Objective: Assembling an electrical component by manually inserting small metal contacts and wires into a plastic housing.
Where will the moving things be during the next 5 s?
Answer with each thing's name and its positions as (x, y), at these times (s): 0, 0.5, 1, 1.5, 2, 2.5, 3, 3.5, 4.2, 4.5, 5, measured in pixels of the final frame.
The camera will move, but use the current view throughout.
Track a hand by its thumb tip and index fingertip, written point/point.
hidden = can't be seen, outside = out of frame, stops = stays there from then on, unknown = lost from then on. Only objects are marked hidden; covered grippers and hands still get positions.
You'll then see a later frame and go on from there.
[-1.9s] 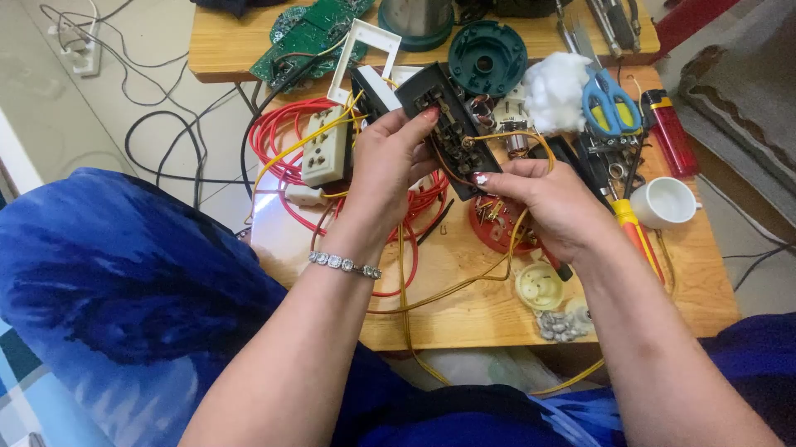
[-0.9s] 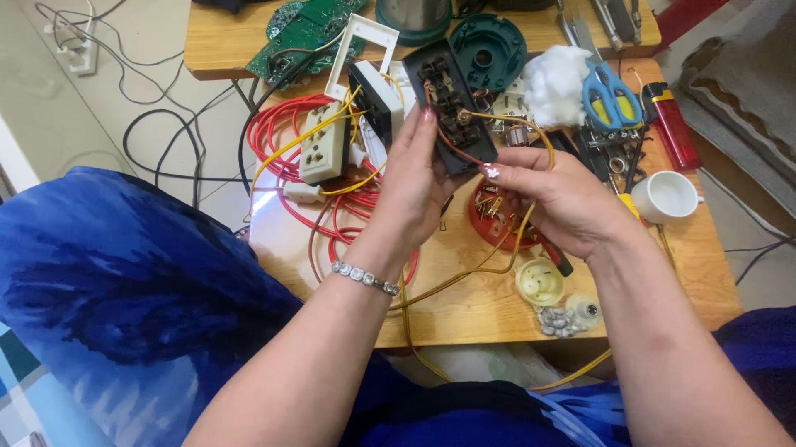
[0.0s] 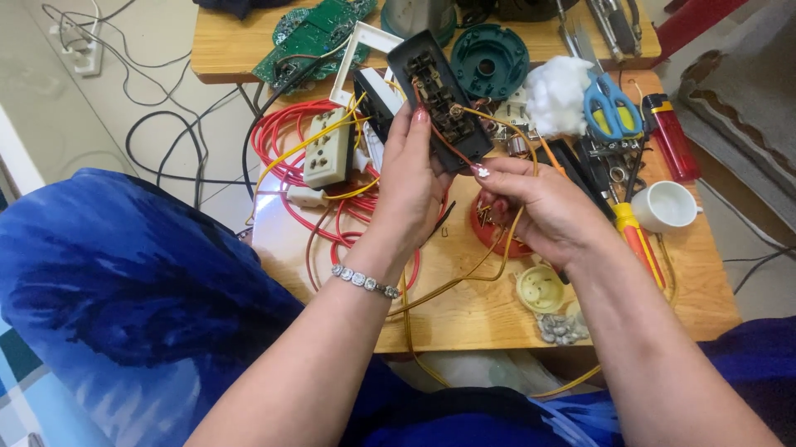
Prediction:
black plastic socket housing: (439, 101) (445, 100) (405, 99) (400, 99) (410, 85) (412, 80) (419, 80) (451, 95) (451, 95) (452, 106) (424, 105)
yellow and brown two-wire cord: (465, 277) (465, 277) (456, 267) (450, 272) (450, 273) (450, 274) (450, 273) (441, 290) (439, 291) (434, 299) (426, 292)
left hand: (418, 109)/(421, 90) (431, 113)/(419, 87) (403, 111)/(380, 95) (397, 112)/(373, 98) (407, 108)/(385, 83) (414, 111)/(409, 78) (424, 110)/(409, 74) (443, 124)/(433, 84) (445, 123)/(437, 86) (443, 127)/(435, 95) (420, 115)/(407, 96)
right hand: (481, 180)/(476, 171) (486, 175)/(479, 168) (491, 154)/(490, 140) (466, 178)/(460, 163) (484, 157)/(467, 143) (475, 161)/(474, 143) (483, 154)/(479, 141) (497, 119)/(482, 125) (491, 133)/(489, 117) (488, 136)/(488, 126) (473, 158)/(471, 140)

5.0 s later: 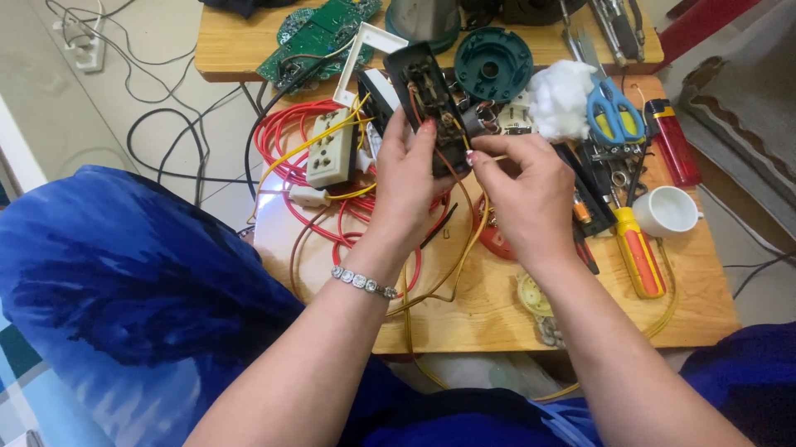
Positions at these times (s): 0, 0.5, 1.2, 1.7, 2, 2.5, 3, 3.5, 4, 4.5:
black plastic socket housing: (429, 108) (416, 100) (422, 99) (428, 100) (431, 100) (429, 103) (441, 101) (446, 92) stops
yellow and brown two-wire cord: (429, 294) (423, 291) (431, 287) (436, 282) (440, 282) (448, 277) stops
left hand: (426, 118)/(413, 98) (409, 119)/(391, 100) (412, 108)/(405, 88) (426, 122)/(402, 75) (425, 122)/(406, 80) (421, 118)/(393, 91) (442, 122)/(412, 89) (470, 142)/(417, 84) (463, 140)/(415, 91) (458, 145)/(414, 90)
right hand: (478, 161)/(476, 143) (451, 179)/(457, 152) (467, 179)/(466, 149) (476, 170)/(492, 134) (480, 171)/(491, 127) (474, 169)/(476, 135) (487, 168)/(494, 138) (488, 166)/(497, 131) (483, 168)/(494, 134) (480, 169)/(489, 135)

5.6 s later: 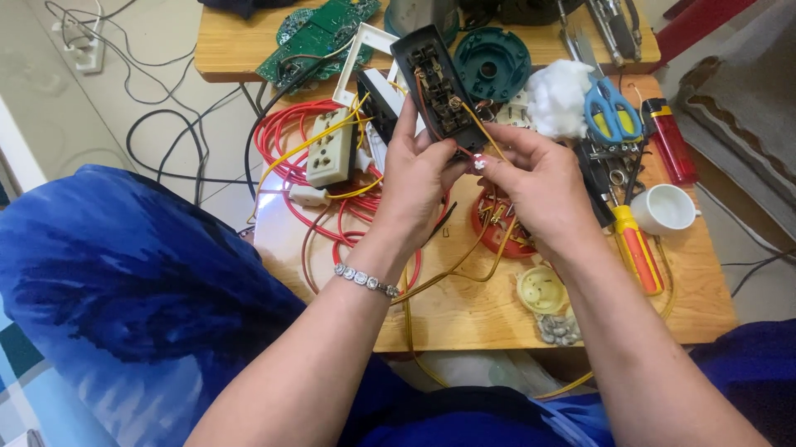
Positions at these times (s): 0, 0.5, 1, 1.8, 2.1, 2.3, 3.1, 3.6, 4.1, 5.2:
black plastic socket housing: (438, 88) (436, 87) (411, 104) (410, 99) (422, 96) (428, 98) (437, 94) (439, 95) (433, 90) (450, 96)
yellow and brown two-wire cord: (450, 272) (451, 271) (445, 271) (431, 279) (432, 279) (435, 280) (434, 285) (434, 285) (423, 287) (416, 295)
left hand: (456, 147)/(410, 93) (462, 144)/(410, 89) (442, 146)/(386, 108) (440, 144)/(378, 106) (451, 141)/(398, 99) (451, 143)/(404, 100) (482, 153)/(412, 93) (472, 148)/(412, 96) (460, 153)/(404, 92) (477, 157)/(425, 91)
right hand: (479, 166)/(485, 130) (481, 167)/(486, 131) (478, 176)/(467, 159) (465, 175)/(450, 160) (470, 171)/(474, 162) (472, 175)/(464, 169) (473, 173)/(469, 178) (467, 177)/(461, 173) (498, 141)/(490, 145) (486, 145)/(482, 138)

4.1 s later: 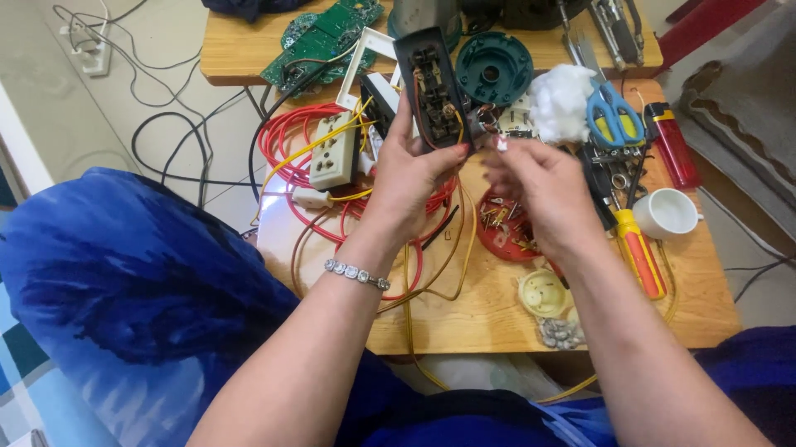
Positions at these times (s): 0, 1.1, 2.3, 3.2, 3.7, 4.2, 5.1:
black plastic socket housing: (434, 92) (451, 98) (415, 98) (427, 101) (414, 111) (430, 122) (449, 137)
yellow and brown two-wire cord: (424, 288) (417, 296) (421, 284) (442, 278) (432, 289) (418, 296) (417, 301)
left hand: (461, 155)/(405, 94) (478, 159)/(426, 94) (454, 143)/(431, 119) (462, 137)/(449, 124) (455, 157)/(439, 141) (459, 174)/(441, 155) (478, 182)/(459, 159)
right hand: (498, 143)/(491, 146) (487, 147)/(483, 140) (450, 166)/(454, 167) (471, 165)/(462, 162) (452, 179)/(446, 177) (464, 196)/(459, 193) (519, 217)/(519, 211)

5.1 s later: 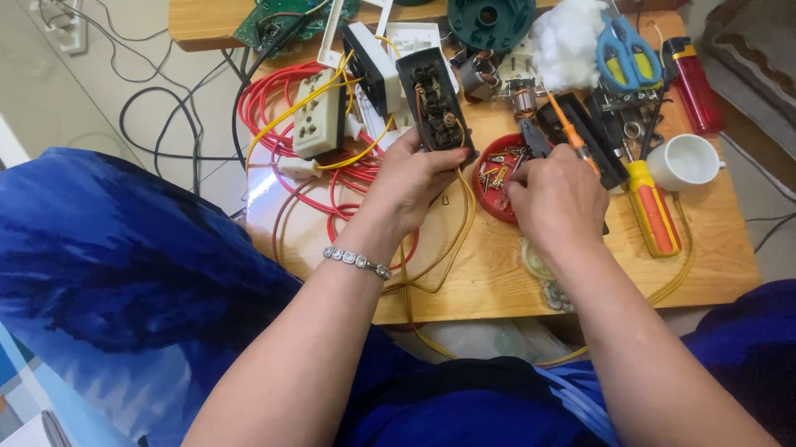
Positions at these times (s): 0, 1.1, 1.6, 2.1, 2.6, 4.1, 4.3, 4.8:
black plastic socket housing: (437, 106) (440, 107) (454, 118) (473, 106) (474, 105) (467, 84) (461, 82) (472, 89)
small metal piece: hidden (527, 160) (522, 153) (493, 158) (495, 154) (473, 146) (468, 149) hidden
left hand: (470, 154)/(449, 129) (462, 162)/(456, 137) (478, 166)/(437, 114) (483, 161)/(449, 104) (489, 179)/(453, 100) (478, 159)/(454, 93) (459, 140)/(448, 94) (479, 160)/(461, 98)
right hand: (516, 189)/(515, 183) (545, 159)/(532, 142) (529, 154)/(529, 151) (503, 154)/(505, 149) (505, 152)/(506, 149) (481, 143)/(508, 137) (477, 142)/(501, 130) (475, 149)/(499, 136)

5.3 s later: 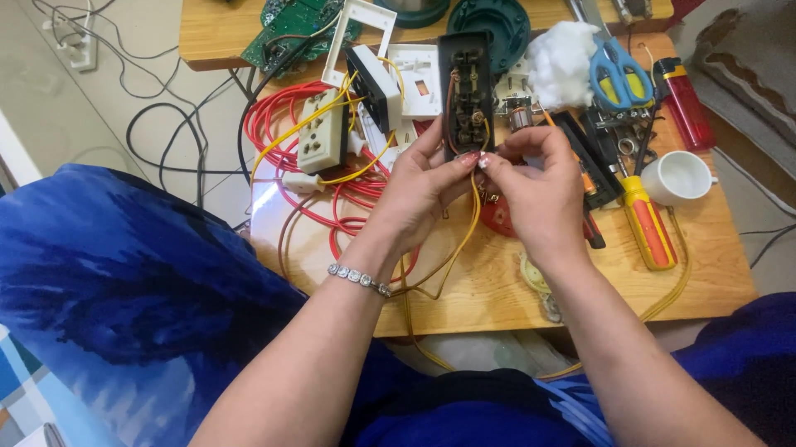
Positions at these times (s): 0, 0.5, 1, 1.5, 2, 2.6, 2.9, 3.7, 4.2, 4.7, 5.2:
black plastic socket housing: (468, 97) (472, 105) (469, 102) (465, 99) (452, 98) (463, 95) (464, 95) (465, 97) (456, 96) (456, 90) (487, 100)
left hand: (478, 160)/(458, 105) (482, 170)/(464, 110) (481, 169)/(463, 108) (479, 167)/(456, 105) (469, 158)/(442, 103) (473, 169)/(449, 97) (471, 173)/(448, 96) (465, 174)/(446, 96) (462, 172)/(443, 98) (465, 167)/(443, 92) (459, 172)/(481, 90)
right hand: (490, 160)/(514, 143) (489, 171)/(472, 149) (488, 166)/(480, 152) (491, 160)/(490, 145) (501, 154)/(501, 135) (489, 166)/(478, 147) (493, 170)/(470, 150) (485, 170)/(481, 160) (484, 174)/(473, 158) (480, 166)/(474, 146) (505, 150)/(497, 133)

